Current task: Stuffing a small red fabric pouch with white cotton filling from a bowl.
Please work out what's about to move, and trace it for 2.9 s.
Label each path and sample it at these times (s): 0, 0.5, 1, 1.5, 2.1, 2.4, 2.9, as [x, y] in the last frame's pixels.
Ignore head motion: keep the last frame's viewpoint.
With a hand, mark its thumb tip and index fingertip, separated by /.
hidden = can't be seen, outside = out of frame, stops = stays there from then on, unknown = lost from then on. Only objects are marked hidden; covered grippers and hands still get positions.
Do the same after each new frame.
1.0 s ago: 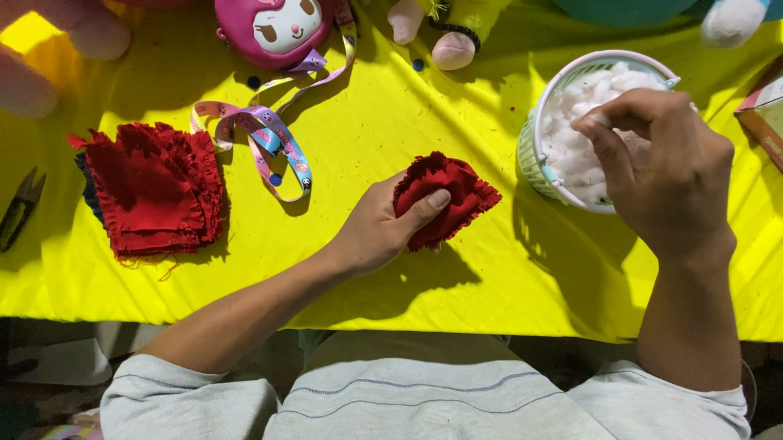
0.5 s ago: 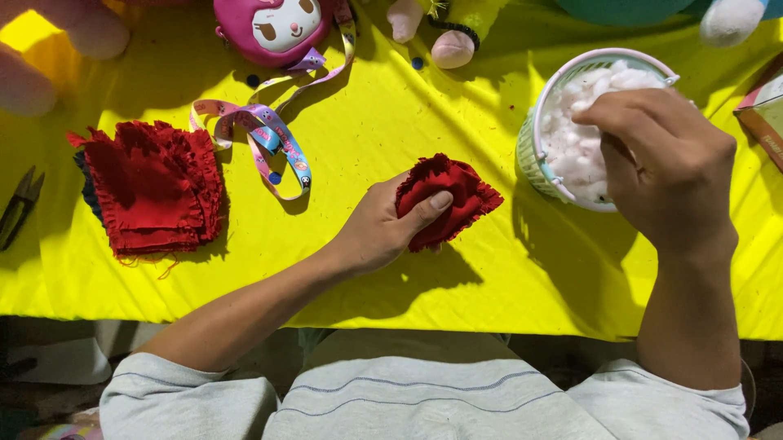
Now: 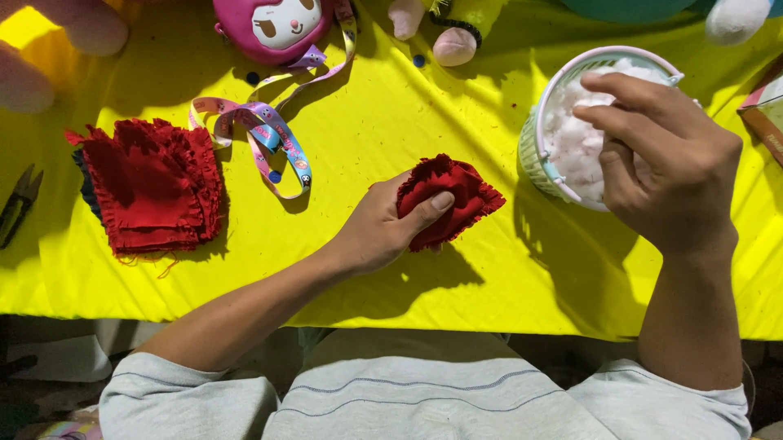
small red fabric pouch: [448, 202] [459, 225] [458, 230] [456, 235] [455, 227] [455, 229] [455, 241]
small tuft of white cotton: hidden [529, 205] [487, 216] hidden hidden hidden hidden
left hand: [450, 198]/[459, 194] [453, 242]/[464, 214] [448, 248]/[465, 222] [454, 251]/[466, 226] [454, 246]/[464, 213] [460, 250]/[468, 213] [449, 253]/[466, 228]
right hand: [614, 121]/[583, 115] [530, 212]/[536, 203] [507, 229]/[490, 213] [494, 259]/[481, 232] [484, 264]/[473, 233] [481, 259]/[473, 230] [500, 260]/[486, 236]

